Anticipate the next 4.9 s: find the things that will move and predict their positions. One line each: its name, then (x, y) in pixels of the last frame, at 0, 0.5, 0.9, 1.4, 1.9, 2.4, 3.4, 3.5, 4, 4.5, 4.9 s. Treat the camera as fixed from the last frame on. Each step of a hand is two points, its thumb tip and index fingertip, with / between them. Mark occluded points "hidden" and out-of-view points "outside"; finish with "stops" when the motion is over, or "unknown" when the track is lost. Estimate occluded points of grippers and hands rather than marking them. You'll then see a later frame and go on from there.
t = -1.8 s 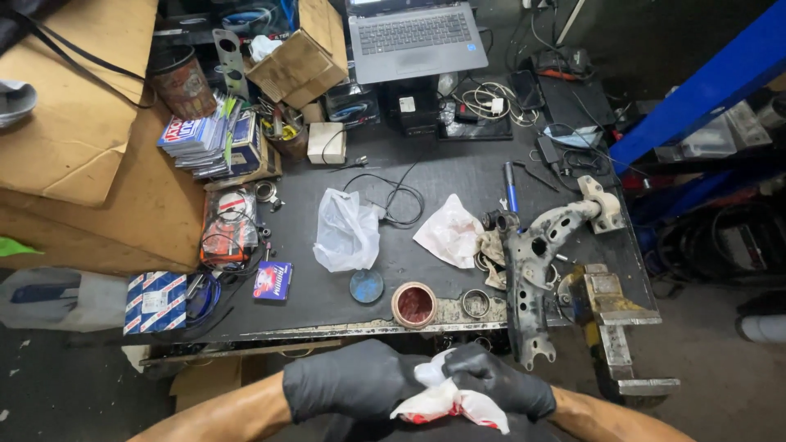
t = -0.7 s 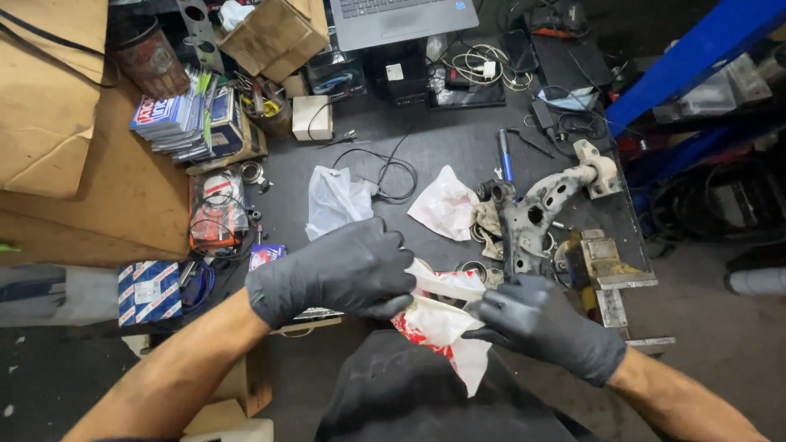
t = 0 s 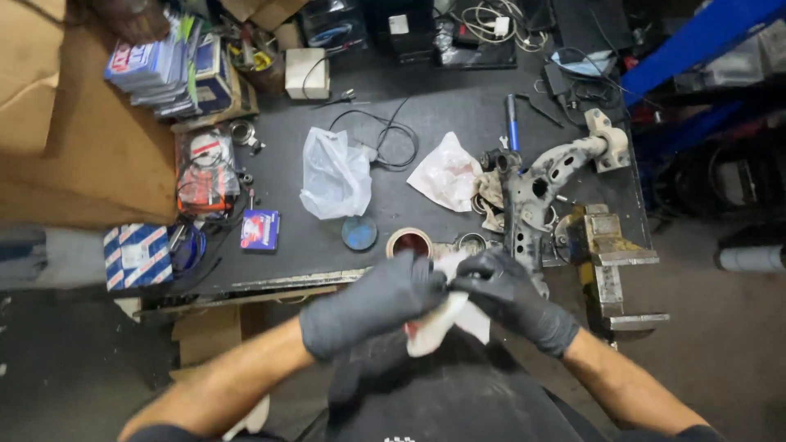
white plastic bag with red print: (445, 314) (455, 289) (437, 321) (425, 321) (399, 256) (358, 224) (274, 184) stops
black rubber bushing: hidden hidden hidden hidden hidden hidden (168, 195) (169, 194) (243, 183) (380, 181) (430, 212)
left hand: (434, 293)/(426, 292) (440, 255)/(436, 263) (428, 301)/(419, 301) (408, 325)/(400, 309) (377, 242)/(376, 250) (325, 234)/(329, 233) (182, 192)/(119, 161) (183, 194)/(117, 158) (221, 180)/(210, 144) (356, 189)/(379, 168) (416, 208)/(424, 202)
right hand: (461, 292)/(453, 288) (474, 266)/(460, 265) (442, 290)/(435, 289) (432, 300)/(421, 276) (418, 259)/(411, 230) (381, 251)/(376, 214) (300, 176)/(285, 169) (308, 176)/(299, 169) (271, 217)/(276, 154) (346, 195)/(369, 150) (436, 246)/(452, 212)

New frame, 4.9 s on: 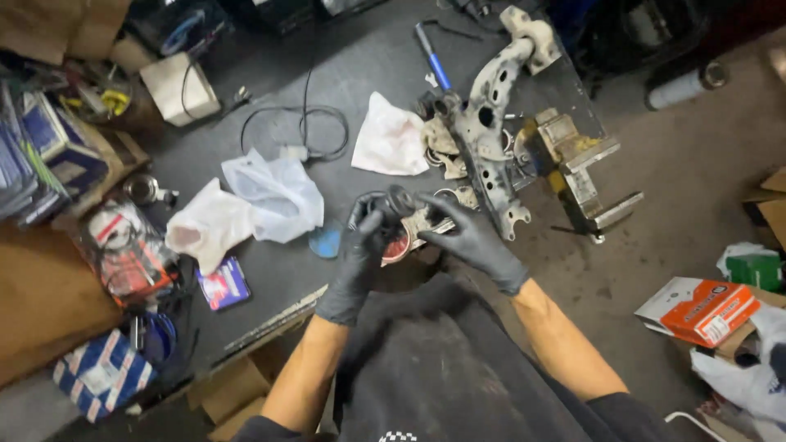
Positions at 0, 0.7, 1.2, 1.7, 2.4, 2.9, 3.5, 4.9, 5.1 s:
black rubber bushing: (394, 205) (370, 255) (365, 262) (401, 288) (412, 302) (387, 321) (367, 331) (390, 284) (393, 282)
left hand: (379, 208)/(382, 195) (387, 254)/(351, 244) (382, 268)/(340, 251) (421, 296)/(372, 264) (442, 305)/(395, 270) (405, 322)/(362, 300) (383, 330)/(343, 312) (406, 289)/(367, 266) (411, 288)/(372, 261)
right hand: (416, 237)/(417, 196) (407, 239)/(412, 239) (420, 253)/(397, 224) (451, 291)/(416, 260) (443, 297)/(435, 277) (423, 265)/(400, 241) (406, 238)/(409, 235) (422, 279)/(402, 256) (420, 272)/(408, 260)

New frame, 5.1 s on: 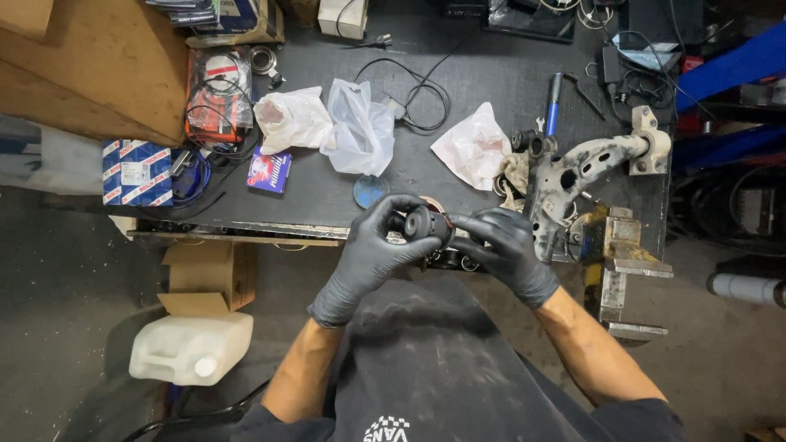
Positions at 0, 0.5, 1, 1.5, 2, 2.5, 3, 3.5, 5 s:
black rubber bushing: (426, 226) (427, 231) (428, 229) (410, 222) (398, 218) (399, 221) (400, 225) (410, 226) (411, 228)
left hand: (438, 240)/(421, 199) (443, 245)/(426, 204) (444, 242)/(425, 206) (424, 222)/(420, 200) (406, 237)/(396, 196) (406, 239)/(400, 198) (408, 240)/(401, 200) (411, 245)/(404, 202) (428, 233)/(408, 212)
right hand: (449, 238)/(449, 218) (457, 238)/(466, 231) (460, 242)/(454, 231) (455, 240)/(456, 236) (438, 235)/(439, 236) (432, 243)/(437, 238) (430, 242)/(430, 230) (455, 257)/(437, 212) (444, 249)/(437, 221)

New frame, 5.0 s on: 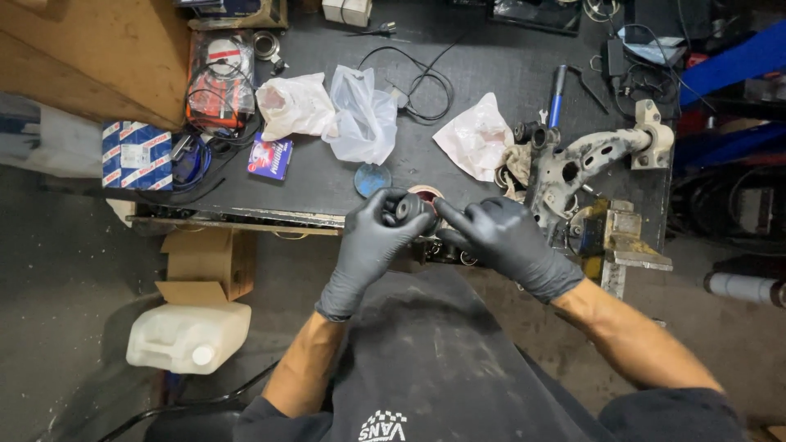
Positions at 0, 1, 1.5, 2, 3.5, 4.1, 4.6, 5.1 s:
black rubber bushing: (411, 211) (394, 196) (387, 205) (390, 211) (408, 210) (418, 204) (399, 200) (388, 190)
left hand: (429, 216)/(408, 195) (402, 197)/(391, 164) (391, 223)/(386, 183) (392, 226)/(383, 186) (416, 225)/(404, 181) (425, 220)/(416, 176) (416, 201)/(400, 180) (400, 190)/(380, 161)
right hand: (444, 232)/(437, 204) (459, 226)/(455, 193) (442, 218)/(444, 220) (441, 222)/(444, 220) (436, 232)/(430, 199) (448, 214)/(445, 195) (431, 218)/(446, 208) (435, 223)/(430, 197)

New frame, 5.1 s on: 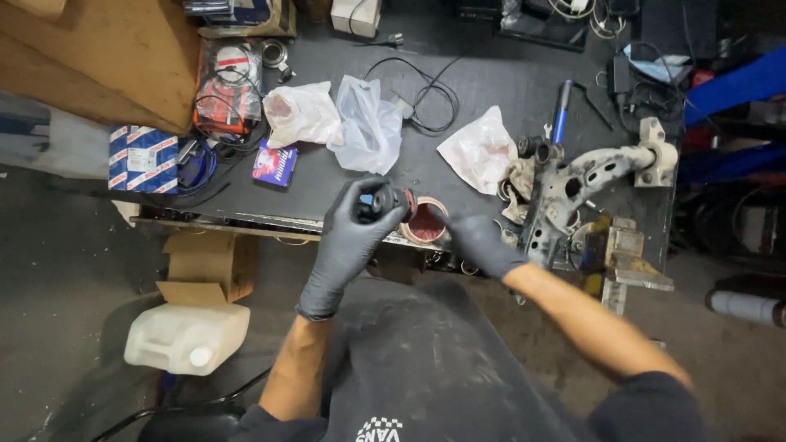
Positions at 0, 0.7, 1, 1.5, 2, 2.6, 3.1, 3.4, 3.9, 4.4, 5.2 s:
black rubber bushing: (391, 203) (386, 208) (394, 210) (391, 216) (416, 218) (416, 215) (420, 222) (414, 218) (417, 212) stops
left hand: (402, 203)/(383, 174) (394, 219)/(391, 190) (398, 224)/(396, 191) (400, 230)/(398, 195) (421, 237)/(418, 193) (417, 231)/(418, 193) (425, 235)/(424, 195) (423, 230)/(420, 188) (424, 224)/(415, 182) (428, 223)/(418, 186) (436, 220)/(417, 188)
right hand: (437, 233)/(432, 207) (438, 238)/(441, 237) (437, 238)/(436, 222) (437, 235)/(426, 217) (464, 265)/(443, 206) (451, 241)/(448, 217) (457, 227)/(451, 223) (452, 220)/(467, 222) (457, 221)/(454, 209) (457, 227)/(451, 214) (458, 228)/(453, 195)

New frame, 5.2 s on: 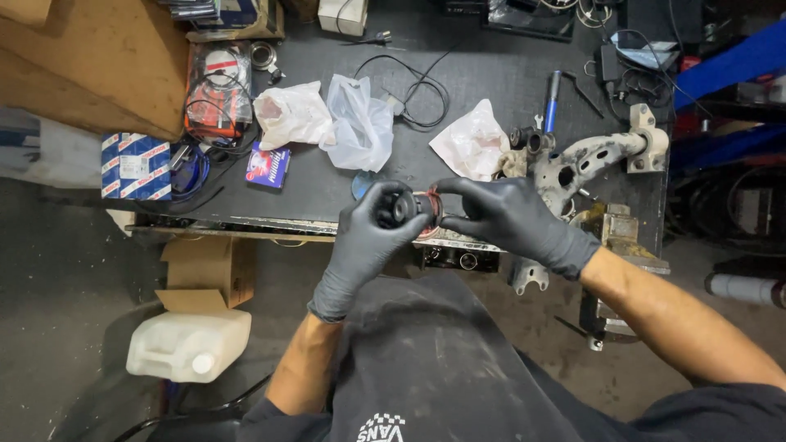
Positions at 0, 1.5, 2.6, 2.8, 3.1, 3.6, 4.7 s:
black rubber bushing: (411, 210) (400, 210) (383, 195) (389, 194) (382, 192) (393, 199) (405, 207)
left hand: (424, 215)/(405, 185) (407, 202)/(392, 194) (384, 190)/(375, 171) (391, 193)/(384, 171) (391, 207)/(379, 169) (403, 213)/(388, 174) (419, 220)/(404, 181)
right hand: (446, 223)/(440, 191) (441, 220)/(447, 224) (432, 232)/(434, 229) (428, 236)/(430, 222) (443, 217)/(436, 190) (438, 231)/(425, 194) (451, 236)/(431, 198)

